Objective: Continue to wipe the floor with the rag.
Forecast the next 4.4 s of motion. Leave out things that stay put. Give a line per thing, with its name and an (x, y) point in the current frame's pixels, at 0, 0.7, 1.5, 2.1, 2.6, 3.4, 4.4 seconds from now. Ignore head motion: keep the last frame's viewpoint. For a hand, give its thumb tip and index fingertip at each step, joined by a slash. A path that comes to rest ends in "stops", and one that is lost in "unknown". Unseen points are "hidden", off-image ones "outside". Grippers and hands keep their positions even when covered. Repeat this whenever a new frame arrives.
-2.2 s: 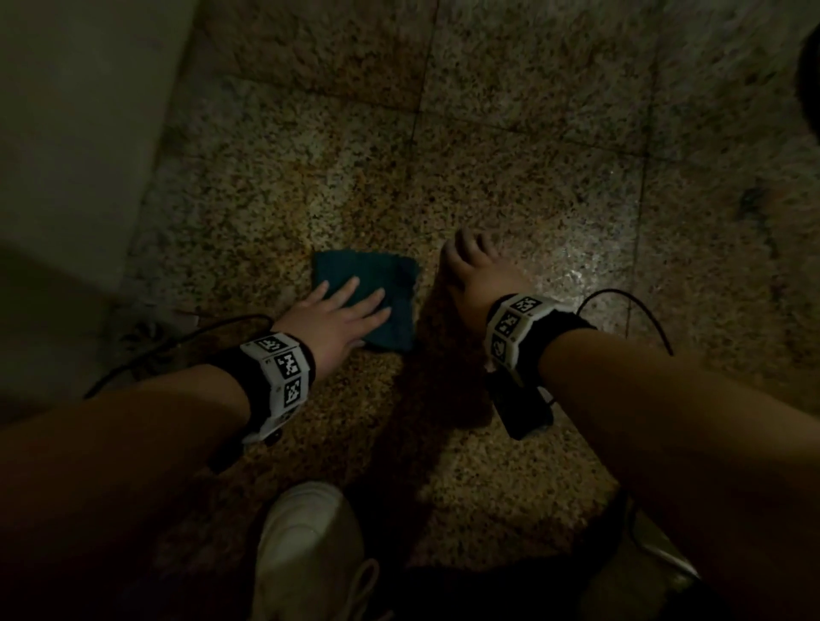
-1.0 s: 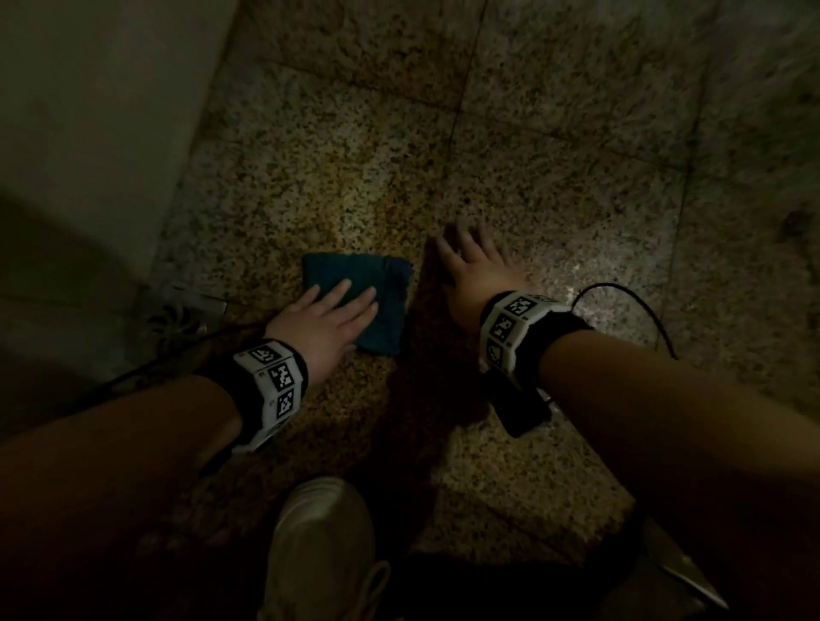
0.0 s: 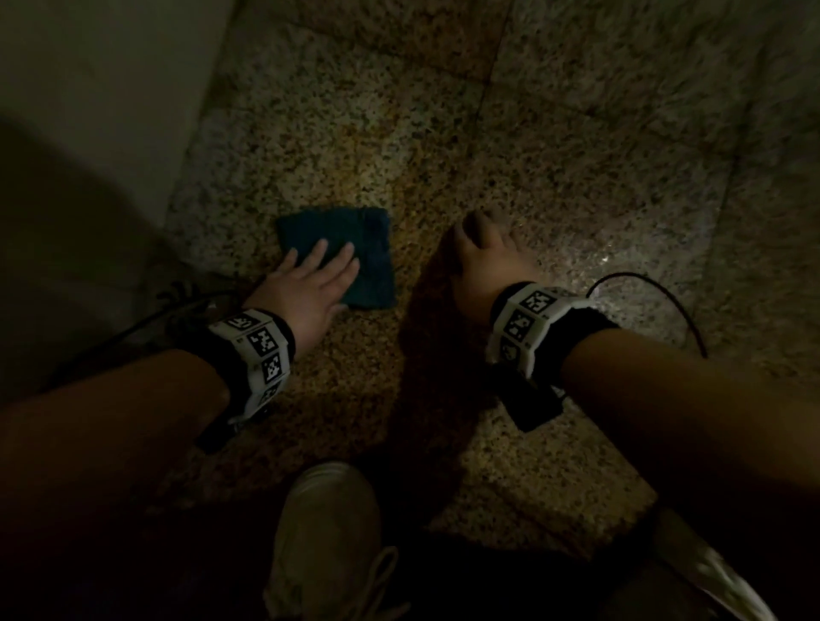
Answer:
teal rag: (338, 257) (325, 174) (267, 230) (244, 200) (221, 235) (279, 33) (329, 167)
left hand: (345, 299)/(356, 255) (337, 215)/(343, 179) (279, 270)/(282, 227) (264, 245)/(262, 205) (237, 275)/(236, 233) (303, 76)/(294, 37) (349, 204)/(347, 164)
right hand: (453, 271)/(453, 214) (433, 255)/(432, 201) (425, 271)/(401, 210) (432, 269)/(400, 208) (432, 254)/(410, 197) (401, 191)/(411, 137) (459, 229)/(460, 155)

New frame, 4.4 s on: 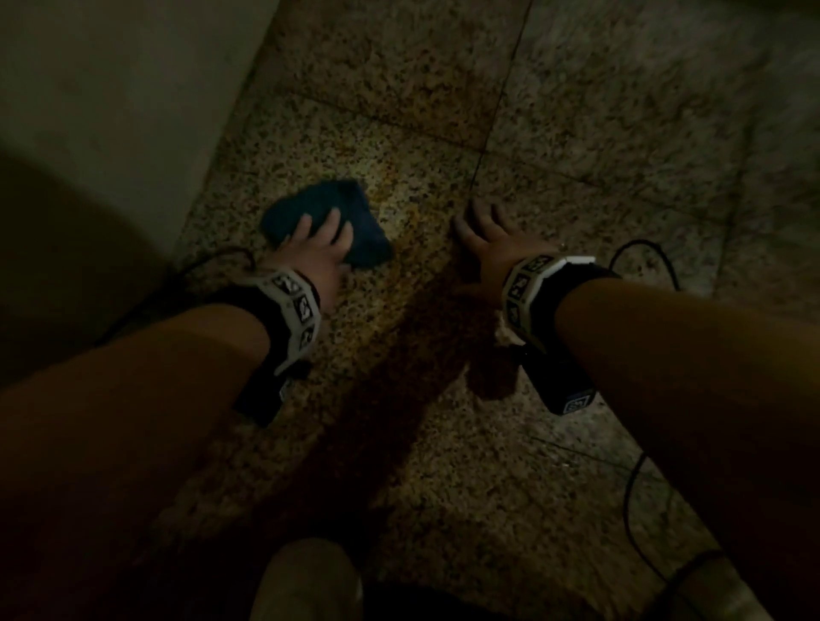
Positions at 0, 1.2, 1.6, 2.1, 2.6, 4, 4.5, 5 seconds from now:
teal rag: (325, 227) (387, 241) (428, 144) (431, 243) (448, 234) (535, 219) (550, 217) (536, 291)
left hand: (344, 263)/(344, 223) (399, 278)/(409, 241) (442, 185)/(445, 152) (440, 288)/(450, 248) (457, 270)/(468, 238) (538, 255)/(553, 223) (548, 259)/(568, 220) (536, 326)/(557, 292)
right hand: (453, 290)/(454, 217) (487, 311)/(502, 222) (503, 310)/(504, 225) (499, 313)/(515, 232) (535, 325)/(555, 249) (592, 358)/(584, 273) (598, 354)/(593, 273) (597, 364)/(646, 279)

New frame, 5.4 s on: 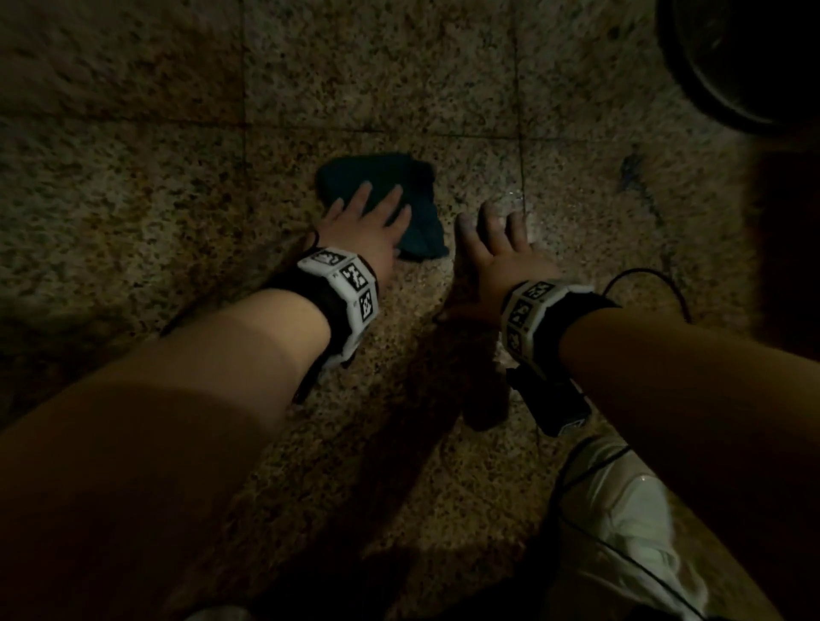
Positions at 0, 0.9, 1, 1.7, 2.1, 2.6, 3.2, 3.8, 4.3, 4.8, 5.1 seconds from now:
teal rag: (382, 206) (386, 250) (387, 250) (464, 283) (459, 169) (501, 253) (531, 219) (541, 196) (559, 207) (576, 187) (601, 255)
left hand: (393, 241)/(406, 201) (341, 290)/(315, 202) (321, 289)/(278, 203) (383, 303)/(357, 199) (378, 308)/(352, 199) (382, 302)/(356, 210) (456, 258)/(420, 164) (486, 272)/(444, 173) (487, 275)/(470, 164) (490, 273)/(473, 164) (493, 271)/(470, 164)
right hand: (437, 317)/(462, 216) (394, 312)/(388, 215) (367, 308)/(360, 222) (446, 332)/(437, 273) (438, 215)/(425, 163) (524, 303)/(476, 261) (529, 265)/(497, 219) (536, 243)/(511, 191) (554, 260)/(531, 202) (573, 231)/(547, 179) (597, 302)/(575, 250)

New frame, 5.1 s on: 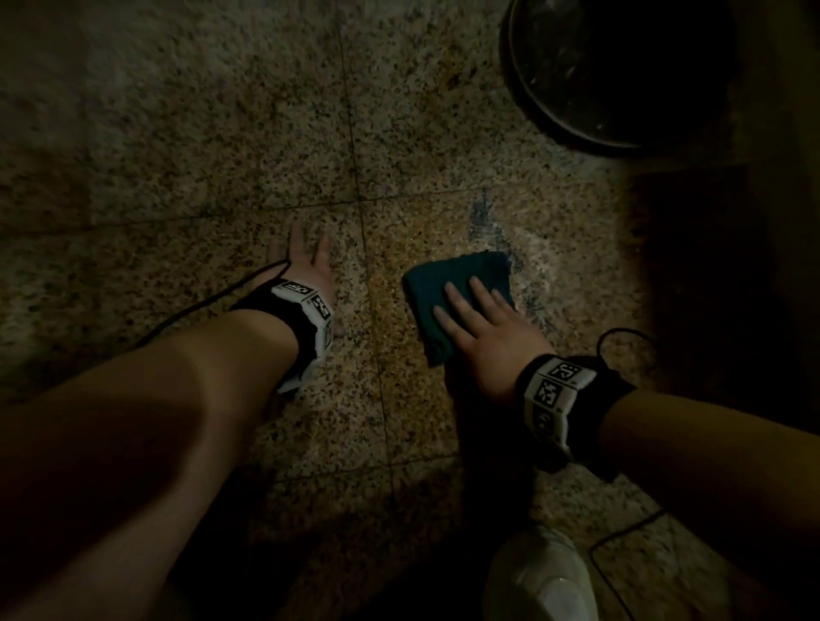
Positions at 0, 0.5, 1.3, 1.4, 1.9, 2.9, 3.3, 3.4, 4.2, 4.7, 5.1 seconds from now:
teal rag: (459, 305) (477, 205) (528, 301) (530, 288) (551, 207) (612, 220) (630, 261) (640, 281) (685, 203) (723, 284) (712, 206)
left hand: (347, 332)/(317, 229) (334, 307)/(321, 229) (426, 307)/(432, 226) (432, 311)/(440, 229) (442, 320)/(434, 224) (493, 314)/(463, 241) (501, 320)/(470, 235) (503, 294)/(479, 226) (542, 298)/(567, 222) (557, 319)/(570, 224) (552, 318)/(569, 223)
right hand: (459, 354)/(432, 302) (473, 249)/(445, 197) (526, 350)/(503, 293) (527, 334)/(505, 278) (540, 246)/(521, 195) (597, 262)/(586, 208) (618, 303)/(605, 247) (626, 323)/(614, 269) (654, 233)/(658, 187) (687, 310)/(688, 265) (661, 221)/(675, 184)

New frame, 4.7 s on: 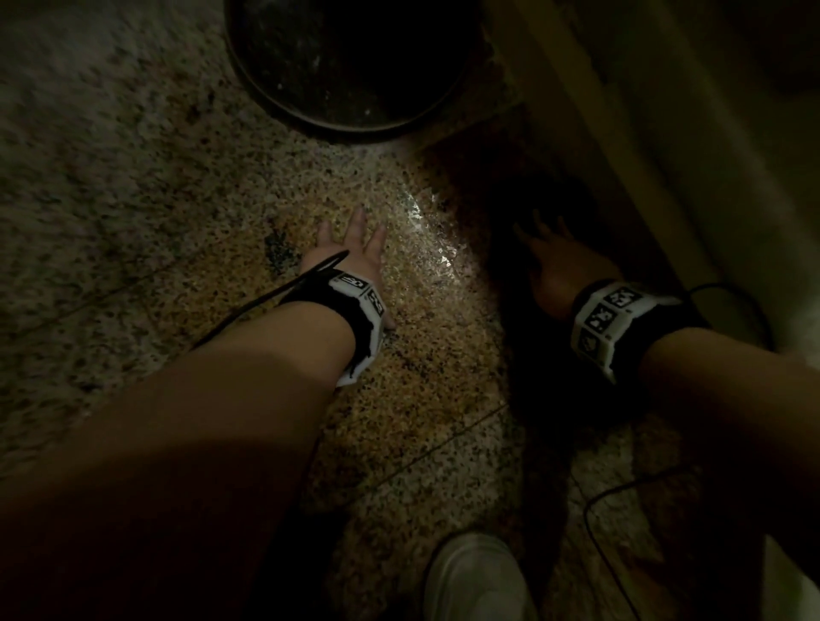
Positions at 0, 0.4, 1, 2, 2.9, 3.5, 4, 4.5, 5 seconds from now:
teal rag: (543, 228) (505, 155) (351, 223) (244, 223) (215, 157) (172, 232) (125, 198) (99, 164) (79, 286)
left hand: (399, 325)/(380, 221) (396, 324)/(379, 220) (242, 323)/(196, 244) (131, 312)/(115, 230) (69, 292)/(35, 224) (65, 301)/(30, 231) (35, 342)/(7, 271) (38, 344)/(11, 270) outside
right hand: (522, 265)/(510, 219) (465, 187)/(468, 143) (345, 265)/(315, 219) (241, 281)/(220, 226) (190, 198)/(198, 154) (162, 286)/(156, 242) (109, 245)/(109, 200) (78, 215)/(84, 169) (63, 340)/(57, 291)

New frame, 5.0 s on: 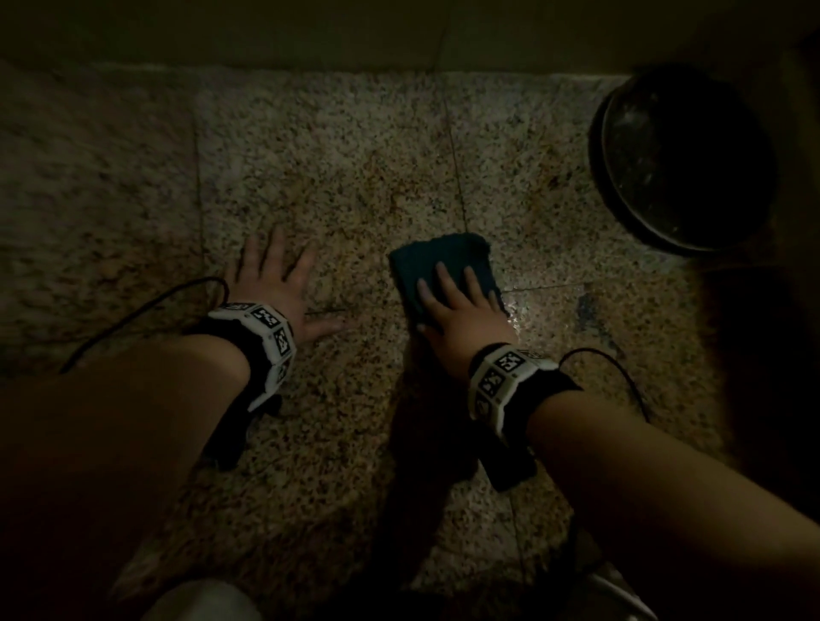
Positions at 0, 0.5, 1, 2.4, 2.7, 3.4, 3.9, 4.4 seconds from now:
teal rag: (445, 283) (420, 199) (393, 289) (336, 284) (305, 224) (278, 257) (285, 248) (275, 205)
left hand: (352, 320)/(311, 240) (343, 323)/(309, 241) (315, 328)/(286, 246) (259, 354)/(198, 265) (259, 355)/(195, 265) (260, 343)/(190, 257) (330, 275)/(300, 226) (308, 232)/(294, 188)
right hand: (419, 321)/(414, 277) (394, 233)/(393, 196) (371, 332)/(362, 294) (319, 331)/(306, 294) (292, 271)/(274, 233) (268, 300)/(261, 275) (380, 271)/(386, 231) (381, 274)/(384, 229)

